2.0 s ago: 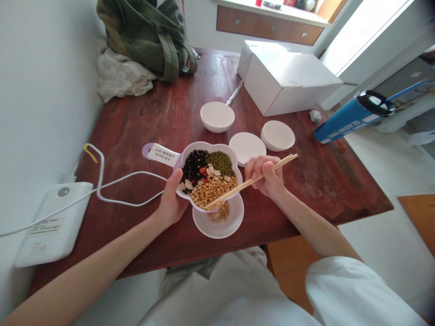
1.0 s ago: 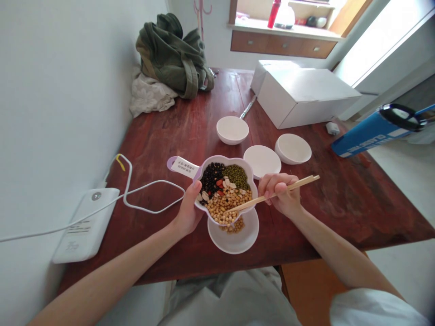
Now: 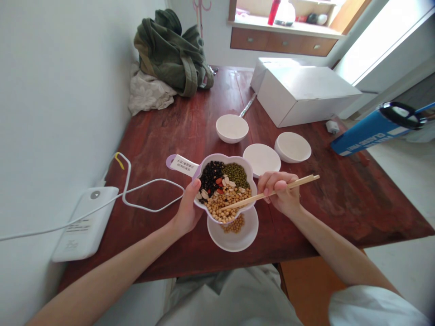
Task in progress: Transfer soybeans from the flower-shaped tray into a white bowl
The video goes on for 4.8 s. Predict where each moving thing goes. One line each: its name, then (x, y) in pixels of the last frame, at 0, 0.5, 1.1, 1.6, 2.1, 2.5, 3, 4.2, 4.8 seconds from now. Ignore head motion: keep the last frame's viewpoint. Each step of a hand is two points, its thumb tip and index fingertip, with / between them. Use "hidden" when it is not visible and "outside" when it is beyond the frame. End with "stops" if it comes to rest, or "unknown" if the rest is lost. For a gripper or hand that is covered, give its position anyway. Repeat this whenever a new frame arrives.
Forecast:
pair of wooden chopsticks: (271, 193) (268, 195) (275, 194) (277, 193) (277, 188) (267, 182) (267, 177) (269, 184) (269, 185)
left hand: (201, 176)/(218, 176) (201, 176)/(218, 177) (201, 175)/(218, 175) (202, 175)/(219, 173) (201, 176)/(220, 172) (200, 175)/(219, 173) (199, 177)/(218, 168) (200, 177)/(219, 179) (200, 176)/(219, 167)
right hand: (280, 186)/(265, 197) (282, 188)/(266, 199) (280, 193)/(265, 202) (288, 188)/(270, 197) (269, 190)/(267, 204) (235, 220)/(249, 217) (244, 192)/(252, 211) (258, 180)/(251, 210) (260, 177)/(250, 209)

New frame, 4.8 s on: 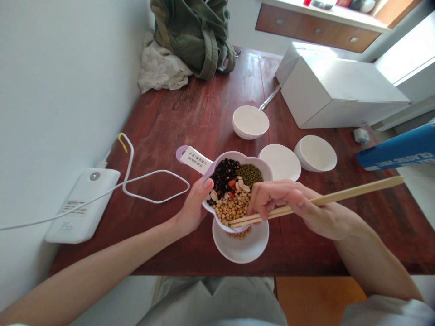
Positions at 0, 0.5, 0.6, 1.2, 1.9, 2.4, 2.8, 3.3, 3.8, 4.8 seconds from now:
pair of wooden chopsticks: (306, 205) (305, 205) (313, 203) (312, 206) (316, 207) (269, 255) (267, 248) (265, 242) (265, 240) (269, 241)
right hand: (302, 197)/(270, 224) (318, 198)/(272, 223) (316, 198)/(277, 221) (308, 200)/(271, 224) (318, 203)/(283, 229) (247, 246)/(232, 231) (248, 231)/(236, 227) (254, 228)/(240, 228) (259, 228)/(244, 230) (257, 227)/(250, 235)

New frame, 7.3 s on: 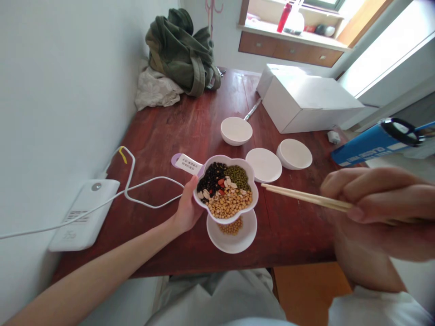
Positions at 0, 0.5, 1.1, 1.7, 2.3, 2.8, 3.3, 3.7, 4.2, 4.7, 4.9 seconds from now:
pair of wooden chopsticks: (333, 205) (314, 196) (305, 195) (285, 191) (277, 192) (280, 190) (266, 204) (256, 214) stops
left hand: (199, 173)/(216, 175) (203, 174)/(222, 176) (202, 172)/(218, 168) (205, 175)/(218, 168) (205, 175)/(220, 172) (204, 175)/(221, 174) (204, 175)/(223, 175) (203, 175)/(224, 171) stops
right hand: (416, 228)/(355, 228) (295, 203)/(276, 209) (328, 187)/(289, 202) (290, 181)/(268, 195) (281, 184)/(267, 197) (293, 178)/(270, 196) unknown

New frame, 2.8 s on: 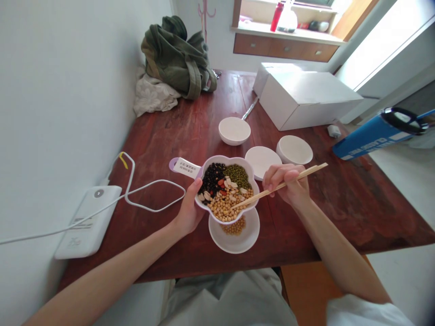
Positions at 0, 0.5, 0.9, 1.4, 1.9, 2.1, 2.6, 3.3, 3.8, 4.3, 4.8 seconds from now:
pair of wooden chopsticks: (279, 187) (267, 201) (258, 212) (259, 215) (259, 215) (260, 214) (262, 213) (263, 213) (267, 212) (267, 215) (259, 215)

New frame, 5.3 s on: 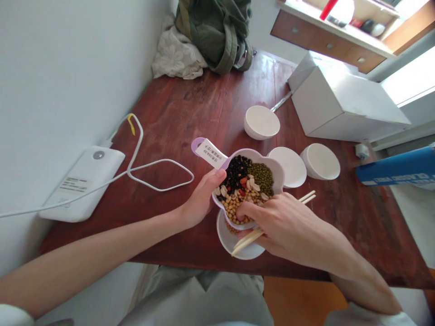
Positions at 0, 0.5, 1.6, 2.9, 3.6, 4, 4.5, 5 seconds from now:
pair of wooden chopsticks: (274, 223) (275, 223) (275, 224) (281, 223) (285, 223) (286, 224) (287, 227) (290, 225)
right hand: (248, 226)/(247, 221) (251, 226)/(247, 224) (249, 225)/(247, 223) (266, 226)/(253, 227) (267, 225)/(251, 221) (270, 225)/(256, 225) (275, 227)/(258, 228) (269, 225)/(257, 227)

